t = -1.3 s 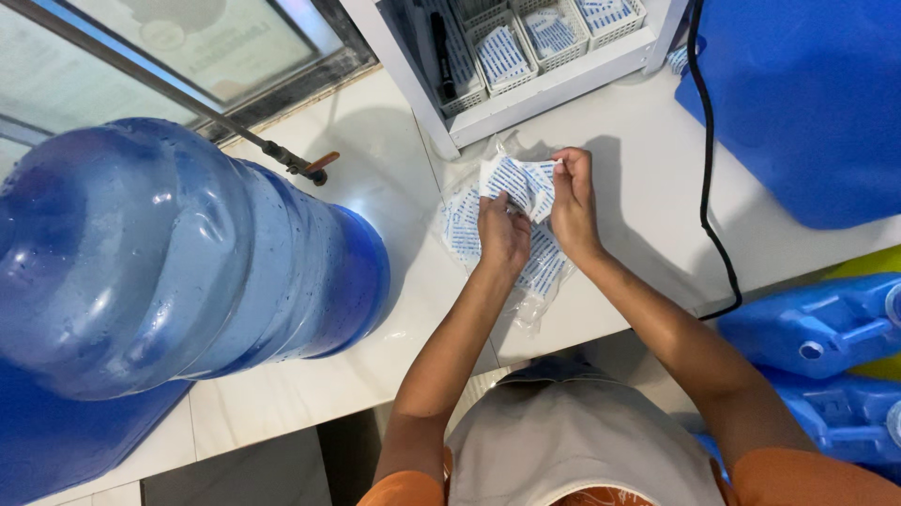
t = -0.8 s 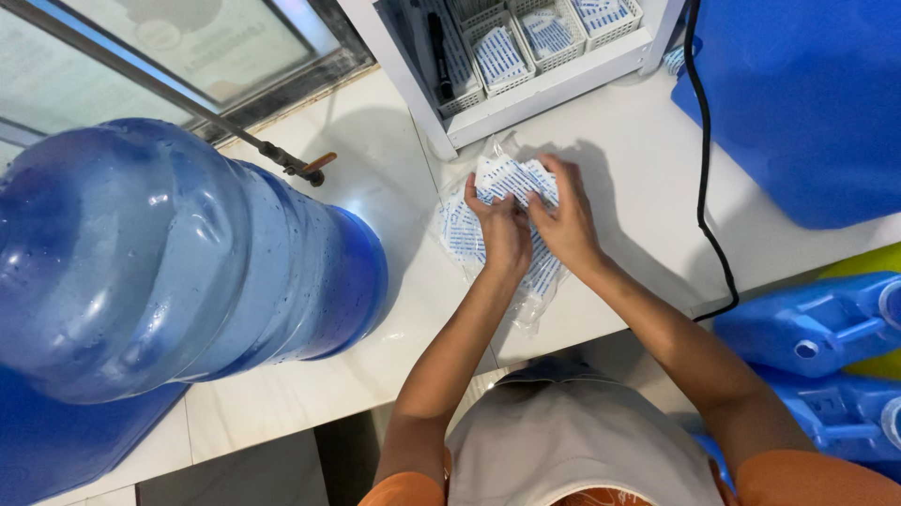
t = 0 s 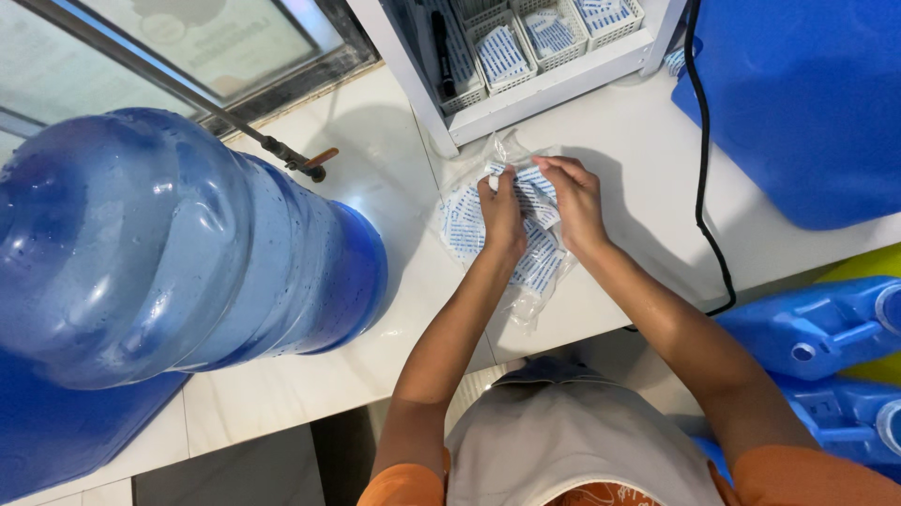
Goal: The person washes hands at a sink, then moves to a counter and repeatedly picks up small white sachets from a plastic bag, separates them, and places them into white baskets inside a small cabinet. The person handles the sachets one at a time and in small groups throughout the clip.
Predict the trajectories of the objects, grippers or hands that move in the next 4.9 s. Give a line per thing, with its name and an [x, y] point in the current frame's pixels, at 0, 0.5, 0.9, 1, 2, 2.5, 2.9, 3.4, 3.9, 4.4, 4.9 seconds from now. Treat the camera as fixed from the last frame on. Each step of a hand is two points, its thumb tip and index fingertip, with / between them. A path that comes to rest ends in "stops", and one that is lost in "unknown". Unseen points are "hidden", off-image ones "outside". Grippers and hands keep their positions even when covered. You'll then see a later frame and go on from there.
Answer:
small stack of white sachets with blue print: [527, 186] [531, 186] [529, 181] [528, 178] [591, 163] [623, 184] [621, 176] [524, 45] [496, 58] [498, 50] [498, 50]
left hand: [508, 167]/[504, 168] [498, 168]/[502, 169] [497, 168]/[489, 170] [500, 169]/[486, 171] [578, 169]/[561, 149] [593, 193]/[613, 161] [585, 179]/[601, 166] [501, 122]/[479, 86] [463, 191]/[458, 167] [478, 201]/[490, 181] [485, 232]/[489, 208]
right hand: [546, 169]/[537, 164] [566, 173]/[555, 167] [582, 161]/[572, 153] [580, 159]/[572, 152] [609, 182]/[602, 150] [644, 200]/[627, 173] [630, 184]/[628, 163] [556, 61]/[549, 50] [513, 93]/[501, 82] [522, 79]/[509, 74] [533, 231]/[537, 215]

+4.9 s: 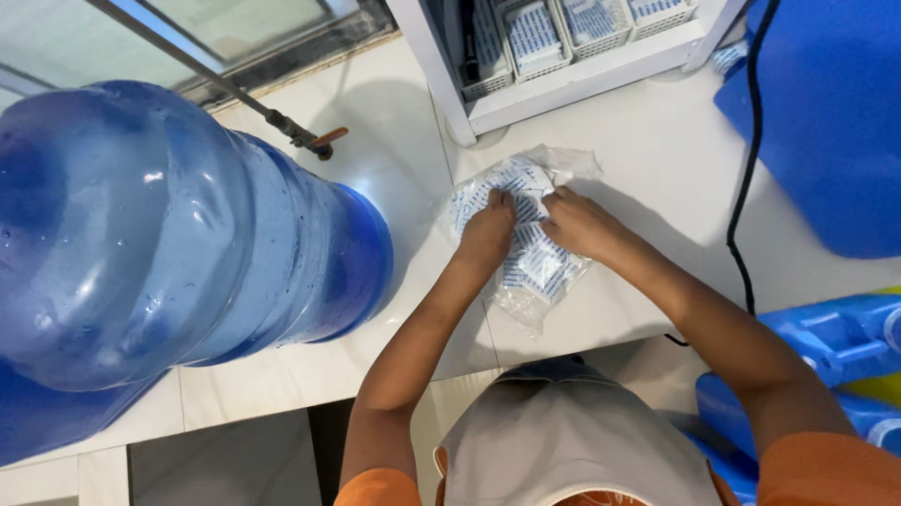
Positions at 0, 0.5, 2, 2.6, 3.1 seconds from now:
loose bunch of white sachets with blue print: hidden hidden [557, 171] [595, 131] [522, 166]
left hand: [497, 223]/[503, 198] [503, 208]/[503, 161] [506, 185]/[507, 164] [506, 202]/[509, 178] [495, 148]/[499, 142]
right hand: [548, 227]/[553, 210] [535, 198]/[541, 173] [576, 155]/[575, 145] [622, 135]/[622, 119] [541, 175]/[547, 146]

